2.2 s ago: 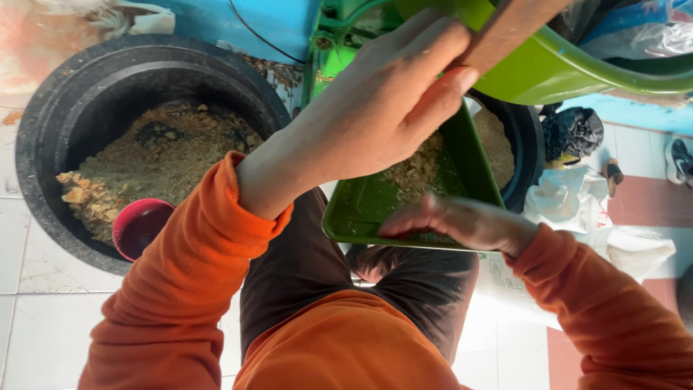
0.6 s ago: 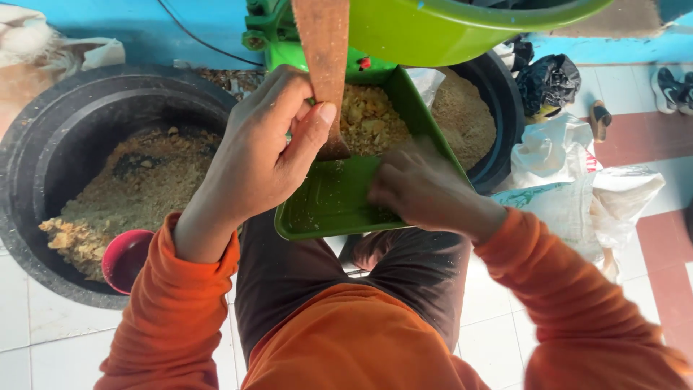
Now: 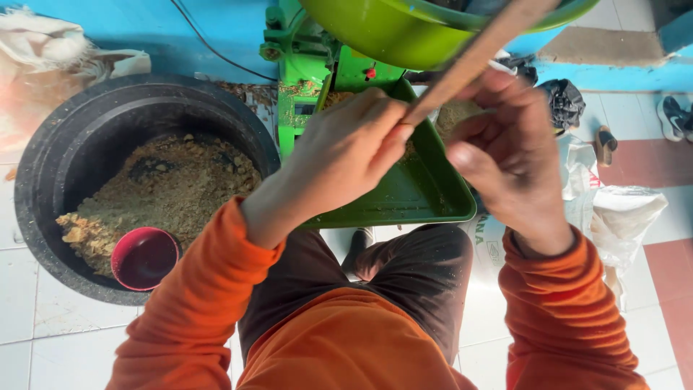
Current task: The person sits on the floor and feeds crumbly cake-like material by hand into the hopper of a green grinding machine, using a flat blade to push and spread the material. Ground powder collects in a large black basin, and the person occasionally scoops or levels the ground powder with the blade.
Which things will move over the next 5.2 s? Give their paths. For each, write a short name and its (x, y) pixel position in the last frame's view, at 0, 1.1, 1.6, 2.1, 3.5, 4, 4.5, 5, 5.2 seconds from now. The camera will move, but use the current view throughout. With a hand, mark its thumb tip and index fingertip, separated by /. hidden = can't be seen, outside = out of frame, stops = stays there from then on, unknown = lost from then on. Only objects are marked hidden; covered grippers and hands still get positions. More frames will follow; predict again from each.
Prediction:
wooden spatula: (468, 65) (444, 163) (449, 156) (457, 160) (455, 189) (433, 182) (430, 183) (421, 171) (414, 165)
left hand: (407, 133)/(396, 124) (325, 126)/(320, 136) (327, 116)/(327, 117) (322, 121)/(323, 127) (328, 117)/(344, 116) (326, 119)/(343, 113) (322, 123)/(323, 129) (316, 123)/(316, 133) (319, 123)/(323, 125)
right hand: (457, 154)/(489, 105) (485, 197)/(507, 202) (483, 183)/(505, 189) (477, 185)/(502, 189) (483, 237)/(507, 242) (447, 225)/(467, 227) (443, 221)/(463, 223) (425, 207)/(441, 207) (417, 202)/(433, 202)

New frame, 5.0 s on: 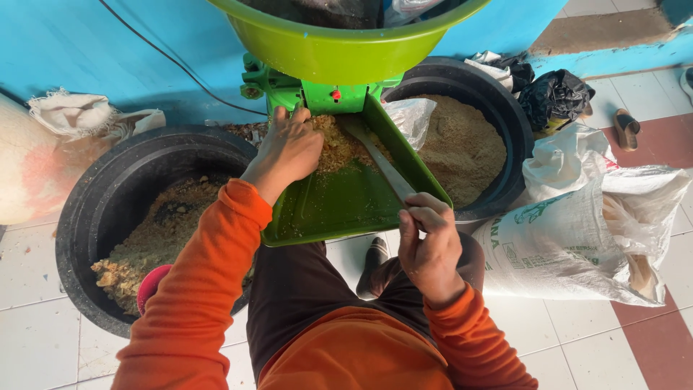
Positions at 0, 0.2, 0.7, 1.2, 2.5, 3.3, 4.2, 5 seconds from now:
wooden spatula: (392, 177) (386, 172) (456, 227) (411, 184) (394, 169) (370, 173) (406, 169) (407, 180)
left hand: (303, 148)/(304, 157) (305, 147)/(309, 149) (328, 146)/(313, 149) (313, 149)/(301, 160) (312, 155)/(310, 161) (307, 158)/(301, 170) (313, 141)/(316, 138) (303, 142)/(306, 146)
right hand: (403, 211)/(415, 208) (396, 207)/(408, 204) (505, 271)/(530, 266) (429, 209)/(442, 208) (423, 206)/(432, 202) (392, 199)/(403, 195) (428, 196)/(443, 192) (439, 217)/(455, 217)

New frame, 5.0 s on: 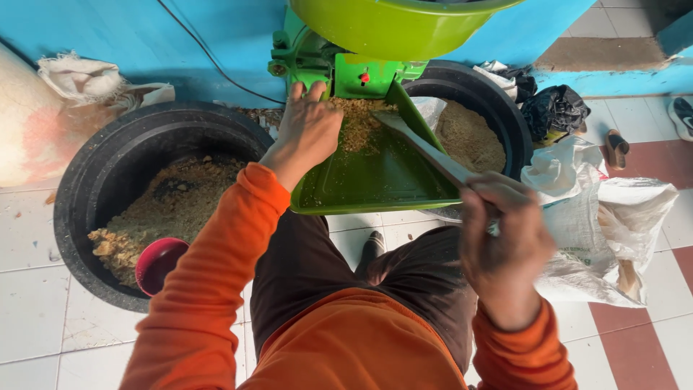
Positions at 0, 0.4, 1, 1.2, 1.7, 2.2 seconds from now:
wooden spatula: (439, 158) (433, 152) (452, 174) (414, 155) (383, 155) (426, 151)
left hand: (323, 124)/(325, 128) (340, 144)/(337, 147) (342, 118)/(342, 122) (337, 115)/(341, 112) (320, 108)/(335, 85) (327, 119)/(321, 126)
right hand: (466, 195)/(483, 196) (464, 177)/(475, 174) (496, 205)/(511, 206) (437, 185)/(449, 181) (398, 197)/(409, 187) (454, 182)/(466, 177)

